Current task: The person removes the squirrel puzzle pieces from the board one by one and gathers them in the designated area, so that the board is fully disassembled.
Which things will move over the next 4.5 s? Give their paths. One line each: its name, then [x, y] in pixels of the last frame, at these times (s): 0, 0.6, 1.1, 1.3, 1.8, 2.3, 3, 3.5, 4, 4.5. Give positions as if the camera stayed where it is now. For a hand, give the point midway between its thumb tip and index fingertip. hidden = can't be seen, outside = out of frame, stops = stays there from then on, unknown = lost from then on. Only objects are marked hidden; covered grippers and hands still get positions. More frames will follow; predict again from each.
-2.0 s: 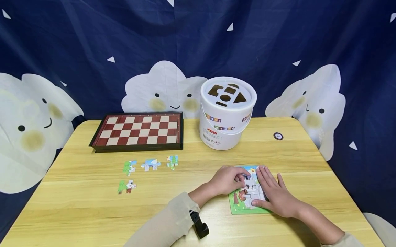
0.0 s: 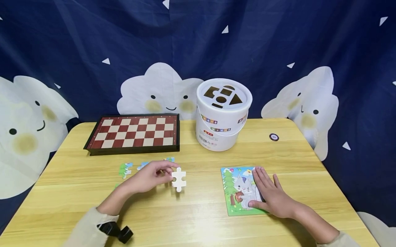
gray squirrel face puzzle piece: [179, 180] [145, 184] stops
left hand: [175, 173] [141, 178] [140, 179] [140, 180] [141, 177] [172, 172] [228, 177] [249, 185] [254, 191] [254, 187]

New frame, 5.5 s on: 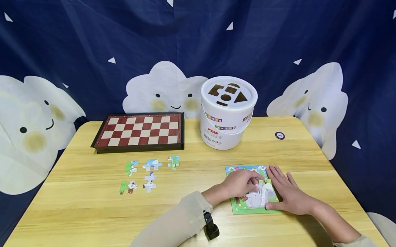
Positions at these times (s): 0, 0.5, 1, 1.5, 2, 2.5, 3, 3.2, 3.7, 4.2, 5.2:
green and white squirrel tail puzzle piece: [266, 187] [265, 185] [253, 177] [224, 172] [195, 172] [173, 180] stops
left hand: [262, 185] [261, 182] [248, 174] [219, 171] [189, 172] [168, 179] [168, 179] [168, 179] [175, 175] [210, 177] [239, 197]

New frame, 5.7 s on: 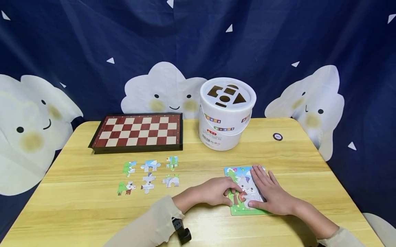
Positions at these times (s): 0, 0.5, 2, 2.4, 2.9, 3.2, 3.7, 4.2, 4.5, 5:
green corner puzzle piece with tree trunk and acorn: [238, 201] [239, 201] [240, 199] [239, 196] [222, 187] [197, 189] [162, 194] [133, 206] [120, 211] [116, 214]
left hand: [237, 199] [236, 199] [240, 198] [238, 193] [219, 182] [196, 183] [159, 188] [130, 199] [118, 204] [114, 208]

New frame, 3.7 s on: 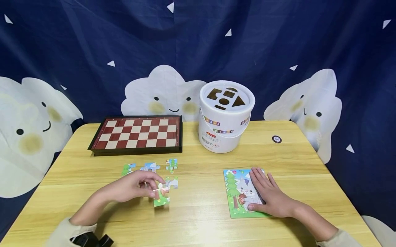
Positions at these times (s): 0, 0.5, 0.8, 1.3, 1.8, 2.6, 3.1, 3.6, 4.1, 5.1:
green corner puzzle piece with tree trunk and acorn: [161, 196] [132, 208] [120, 213] [115, 216] stops
left hand: [159, 190] [129, 201] [118, 206] [113, 210] [112, 210] [158, 183] [203, 180] [239, 196] [246, 205] [248, 203]

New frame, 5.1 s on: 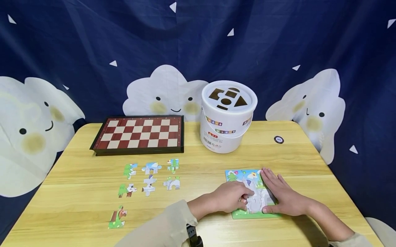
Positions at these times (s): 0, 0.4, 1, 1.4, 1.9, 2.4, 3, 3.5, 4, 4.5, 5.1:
gray squirrel body puzzle piece: [254, 205] [255, 205] [255, 205] [255, 205] [250, 194] [228, 189] [193, 197] [165, 208] [151, 211] [147, 212] [146, 215]
left hand: [250, 204] [250, 206] [250, 205] [250, 204] [246, 193] [222, 188] [187, 195] [159, 207] [145, 210] [142, 211] [143, 206]

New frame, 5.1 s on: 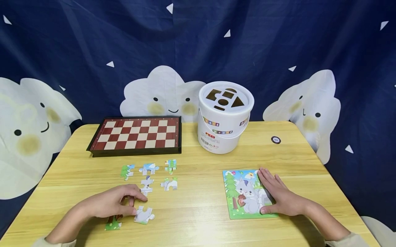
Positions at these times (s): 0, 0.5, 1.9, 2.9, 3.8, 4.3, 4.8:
left hand: [140, 207] [160, 191] [253, 198] [258, 207] [261, 203] stops

